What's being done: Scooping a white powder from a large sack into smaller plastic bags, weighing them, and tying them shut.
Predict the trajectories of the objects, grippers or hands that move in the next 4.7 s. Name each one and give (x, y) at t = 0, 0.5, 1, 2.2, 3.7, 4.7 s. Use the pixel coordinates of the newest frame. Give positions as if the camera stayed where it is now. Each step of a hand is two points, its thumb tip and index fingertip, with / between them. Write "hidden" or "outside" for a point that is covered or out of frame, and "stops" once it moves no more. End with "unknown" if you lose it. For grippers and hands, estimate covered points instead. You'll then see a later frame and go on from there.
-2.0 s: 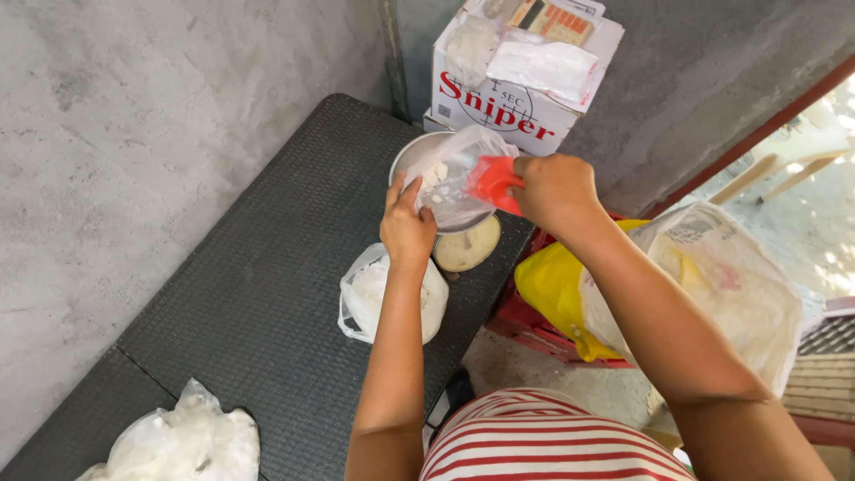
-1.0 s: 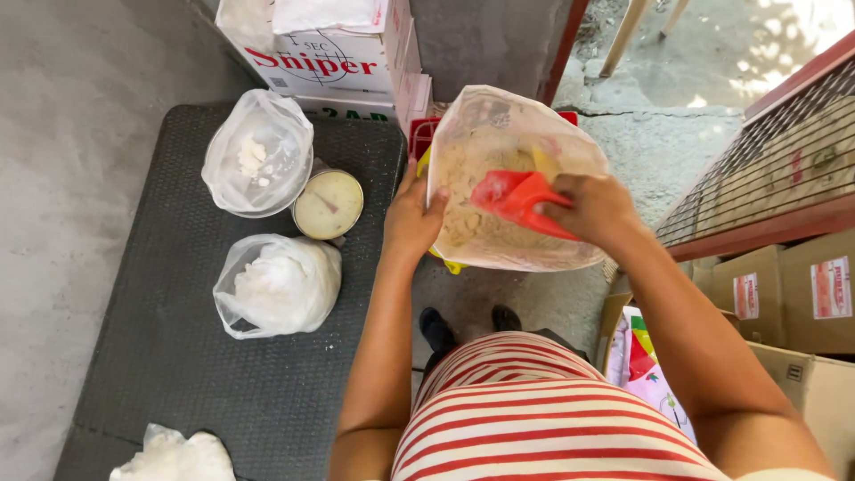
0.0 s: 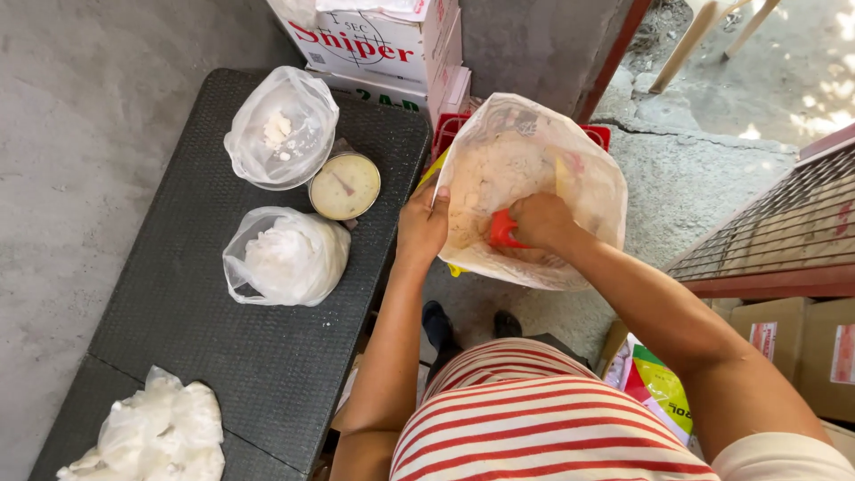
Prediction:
red plastic scoop: (504, 228) (500, 214) (499, 231) (470, 184) (287, 127) (375, 126)
small clear plastic bag of powder: (281, 128) (281, 128) (281, 128) (281, 128) (260, 135) (275, 130)
large white and yellow sack: (529, 195) (528, 194) (527, 197) (525, 193) (496, 209) (496, 209)
left hand: (445, 187)/(445, 171) (443, 190)/(444, 173) (446, 191)/(448, 178) (441, 185)/(447, 167) (278, 180)/(255, 161) (347, 171)/(305, 140)
right hand: (521, 233)/(523, 222) (517, 220)/(520, 212) (507, 222)/(518, 216) (478, 196)/(487, 189) (296, 131)/(302, 107) (403, 139)/(416, 142)

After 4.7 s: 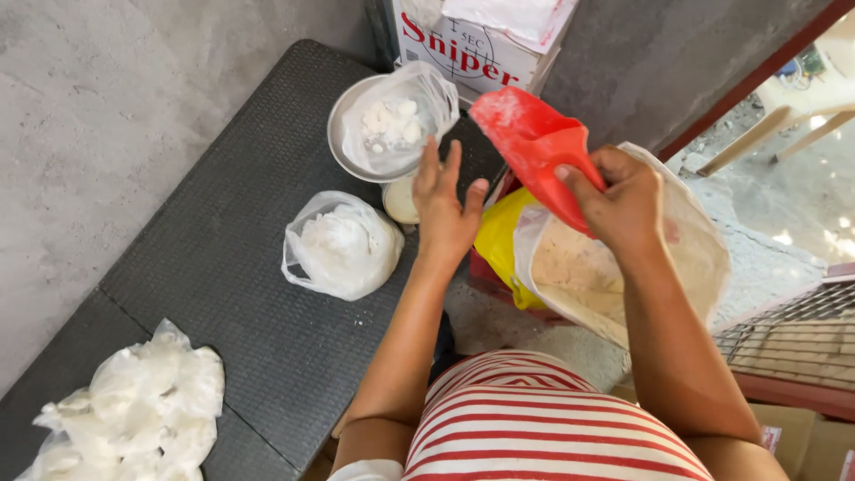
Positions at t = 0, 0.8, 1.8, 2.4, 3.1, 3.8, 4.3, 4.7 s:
red plastic scoop: (537, 150) (626, 279) (583, 240) (575, 249) (593, 238) (557, 258) (597, 269) (653, 273)
large white and yellow sack: (601, 261) (625, 254) (634, 265) (640, 264) (645, 265) (650, 265) (662, 275) (654, 292)
left hand: (482, 184)/(454, 142) (554, 228)/(547, 225) (550, 239)/(546, 223) (547, 234)/(543, 218) (554, 238)/(546, 221) (555, 236)/(555, 231) (556, 228)/(552, 211) (535, 212)/(532, 193)
right hand: (563, 171)/(575, 177) (638, 296)/(654, 289) (597, 258)/(605, 255) (585, 265)/(595, 258) (604, 253)/(608, 251) (567, 271)/(573, 259) (616, 289)/(628, 288) (696, 296)/(704, 294)

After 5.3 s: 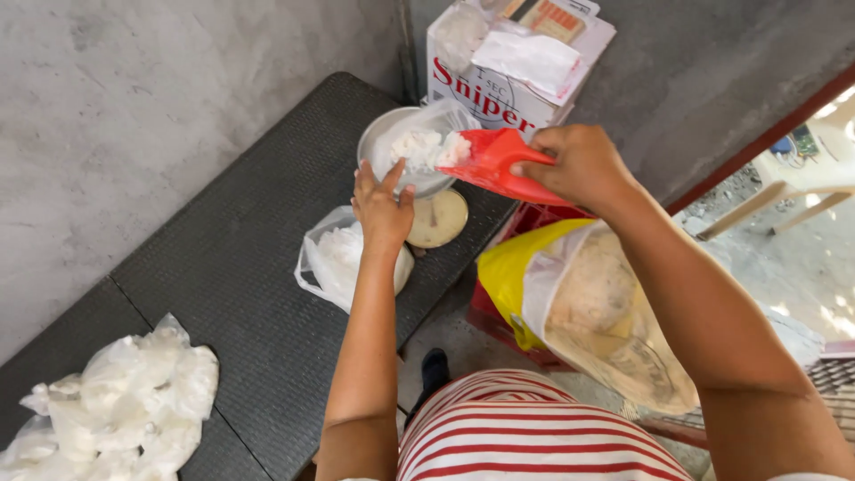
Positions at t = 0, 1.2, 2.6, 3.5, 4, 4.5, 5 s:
red plastic scoop: (494, 160) (479, 160) (597, 278) (591, 285) (672, 296) (609, 258) (441, 150)
large white and yellow sack: (601, 305) (601, 305) (651, 297) (634, 292) (642, 296) (604, 293) (604, 293)
left hand: (411, 189)/(400, 158) (419, 192)/(397, 162) (559, 282)/(544, 258) (567, 276)/(553, 256) (590, 264)/(573, 235) (500, 227)/(489, 197) (396, 181)/(375, 156)
right hand: (518, 170)/(532, 151) (497, 174)/(518, 177) (606, 297)/(615, 289) (605, 303)/(611, 295) (694, 326)/(700, 323) (636, 275)/(644, 265) (453, 157)/(465, 147)

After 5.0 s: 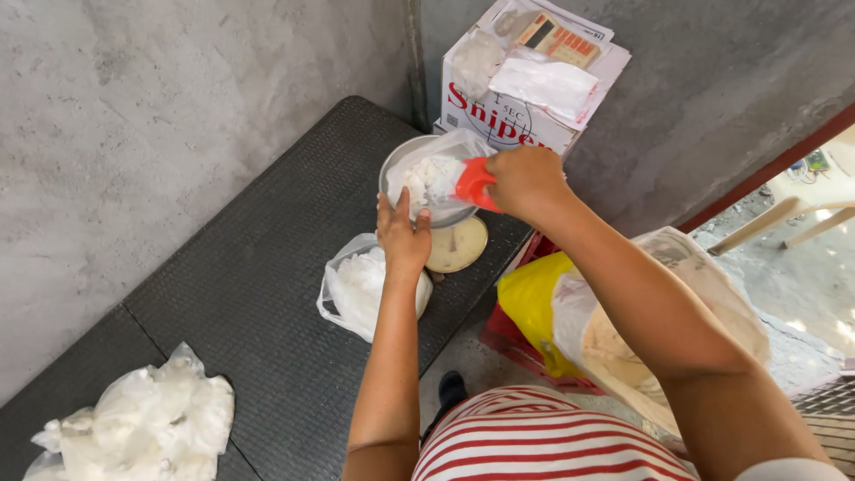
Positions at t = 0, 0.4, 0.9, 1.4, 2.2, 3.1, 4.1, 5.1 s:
red plastic scoop: (474, 183) (464, 164) (568, 216) (665, 343) (651, 390) (678, 376) (710, 389) (639, 326)
large white and yellow sack: (635, 327) (635, 327) (635, 327) (635, 327) (628, 294) (635, 296) (640, 297) (666, 315)
left hand: (425, 211)/(403, 187) (425, 212)/(405, 193) (494, 239)/(474, 210) (547, 367)/(559, 373) (598, 352)/(617, 348) (586, 375)/(630, 380) (594, 364)/(617, 360) (594, 312)/(574, 278)
right hand: (487, 191)/(499, 181) (481, 180)/(491, 172) (590, 230)/(601, 233) (689, 348)/(710, 350) (673, 405)/(665, 364) (692, 356)/(690, 353) (745, 387)/(716, 357) (658, 339)/(656, 337)

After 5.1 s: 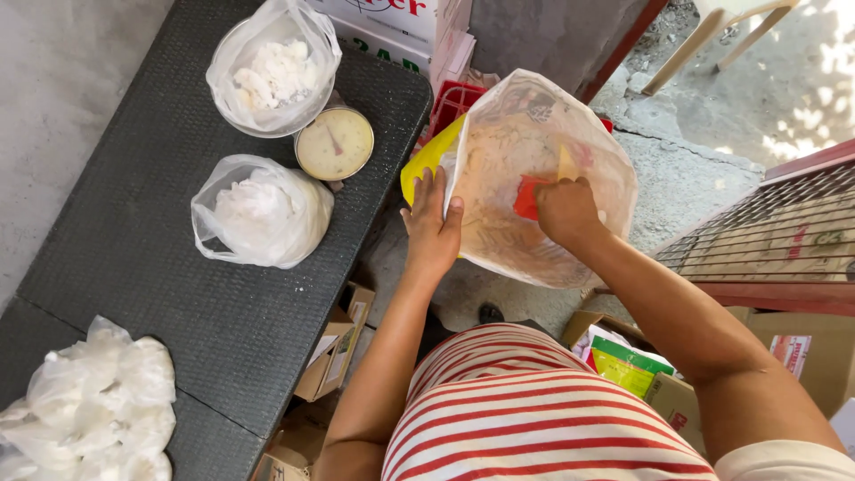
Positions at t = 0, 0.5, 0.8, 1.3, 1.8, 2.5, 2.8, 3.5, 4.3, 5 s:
red plastic scoop: (530, 198) (505, 195) (489, 195) (488, 199) (548, 197) (318, 93) (252, 73) (263, 58) (542, 197) (500, 210)
small clear plastic bag of powder: (274, 69) (274, 69) (274, 69) (274, 69) (274, 69) (274, 69) (260, 89) (265, 74) stops
large white and yellow sack: (534, 180) (528, 186) (528, 189) (528, 193) (531, 197) (495, 201) (495, 201) (495, 201) (518, 186) (528, 185)
left hand: (459, 199)/(436, 167) (447, 195)/(436, 164) (444, 194)/(434, 164) (446, 198)/(430, 168) (433, 191)/(417, 164) (234, 154)/(207, 129) (238, 137)/(214, 113) (234, 150)/(210, 128) (451, 203)/(426, 176) (456, 208)/(435, 179)
right hand: (549, 205)/(548, 203) (515, 209)/(527, 203) (502, 208)/(511, 198) (502, 216)/(513, 203) (586, 217)/(600, 213) (352, 100)/(374, 82) (272, 80)/(278, 60) (291, 75)/(312, 52) (570, 213)/(591, 209) (515, 224)/(524, 214)

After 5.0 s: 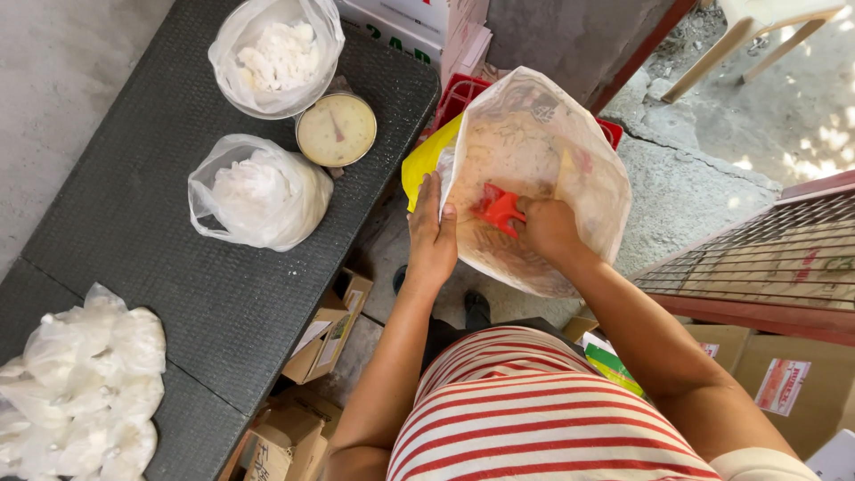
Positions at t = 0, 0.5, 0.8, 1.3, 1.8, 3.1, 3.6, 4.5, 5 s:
red plastic scoop: (498, 208) (489, 195) (504, 197) (515, 173) (270, 57) (511, 178) (479, 210) (365, 213) (365, 213)
small clear plastic bag of powder: (277, 53) (277, 53) (277, 53) (277, 53) (277, 53) (277, 53) (277, 53) (264, 60) (227, 56)
large white and yellow sack: (528, 184) (532, 183) (529, 184) (512, 198) (512, 198) (510, 180) (503, 187) stops
left hand: (450, 203)/(432, 173) (452, 204)/(433, 175) (451, 196)/(431, 167) (354, 164)/(334, 138) (227, 105)/(211, 83) (385, 154)/(382, 128) (390, 200)/(383, 173) (209, 102)/(192, 79) outside
right hand: (512, 223)/(522, 214) (501, 210)/(512, 202) (521, 214)/(536, 200) (562, 179)/(579, 177) (300, 68)/(316, 44) (539, 189)/(549, 197) (493, 212)/(504, 195) (265, 52)/(269, 22) (144, 14)/outside

